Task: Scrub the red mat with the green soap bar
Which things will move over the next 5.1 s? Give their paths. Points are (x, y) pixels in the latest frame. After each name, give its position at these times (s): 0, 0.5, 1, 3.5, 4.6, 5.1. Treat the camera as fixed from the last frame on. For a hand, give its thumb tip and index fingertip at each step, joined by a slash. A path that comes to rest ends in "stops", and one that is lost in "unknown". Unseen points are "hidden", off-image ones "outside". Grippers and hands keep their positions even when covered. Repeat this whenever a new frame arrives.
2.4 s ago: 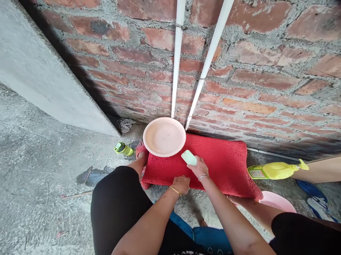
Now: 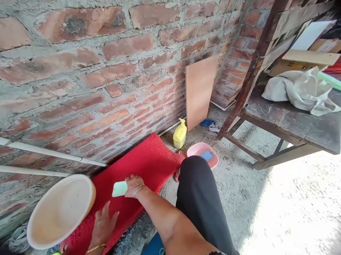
pale green soap bar: (120, 188) (123, 204) (125, 221) (143, 176) (106, 172) (150, 143)
left hand: (116, 210)/(109, 202) (122, 220)/(115, 204) (129, 229)/(124, 218) (115, 219)/(95, 219) stops

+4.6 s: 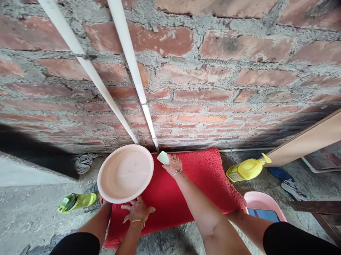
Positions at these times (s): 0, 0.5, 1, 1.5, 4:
pale green soap bar: (164, 158) (214, 157) (170, 166) (214, 163) (217, 194)
right hand: (162, 165)/(167, 156) (210, 160)/(219, 157) (169, 176)/(172, 164) (210, 169)/(218, 165) (214, 203)/(223, 195)

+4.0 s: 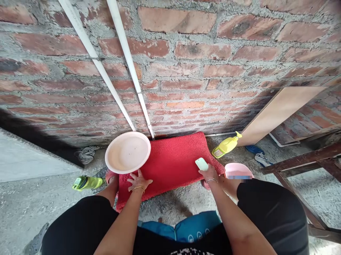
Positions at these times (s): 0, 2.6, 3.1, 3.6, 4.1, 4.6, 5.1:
pale green soap bar: (202, 164) (149, 179) (152, 171) (158, 189) (170, 188) (199, 180) (190, 183)
right hand: (200, 170)/(207, 165) (151, 189)/(155, 178) (152, 178)/(158, 170) (160, 200)/(163, 187) (173, 199)/(176, 186) (198, 189)/(203, 181) (193, 191)/(196, 181)

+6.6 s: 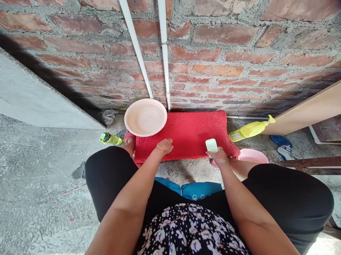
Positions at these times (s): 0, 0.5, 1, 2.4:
pale green soap bar: (212, 146) (215, 141) (211, 143) (212, 134)
left hand: (172, 147)/(172, 143) (166, 156)/(165, 150) (166, 158)/(166, 151) (174, 160)/(175, 157)
right hand: (207, 151)/(215, 149) (209, 147)/(216, 146) (205, 149)/(212, 148) (205, 139)/(211, 138)

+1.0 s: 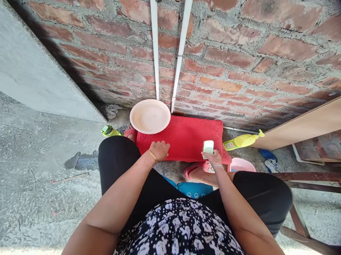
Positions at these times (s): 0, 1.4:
pale green soap bar: (208, 148) (210, 139)
left hand: (168, 155)/(167, 149) (174, 159)/(174, 156)
right hand: (202, 153)/(209, 152) (203, 143)/(209, 143)

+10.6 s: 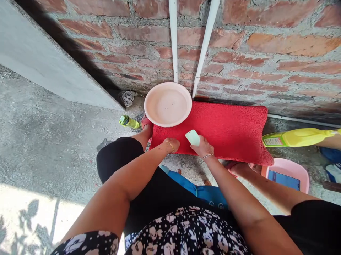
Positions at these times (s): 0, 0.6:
right hand: (193, 145)/(199, 138) (191, 152)/(197, 145)

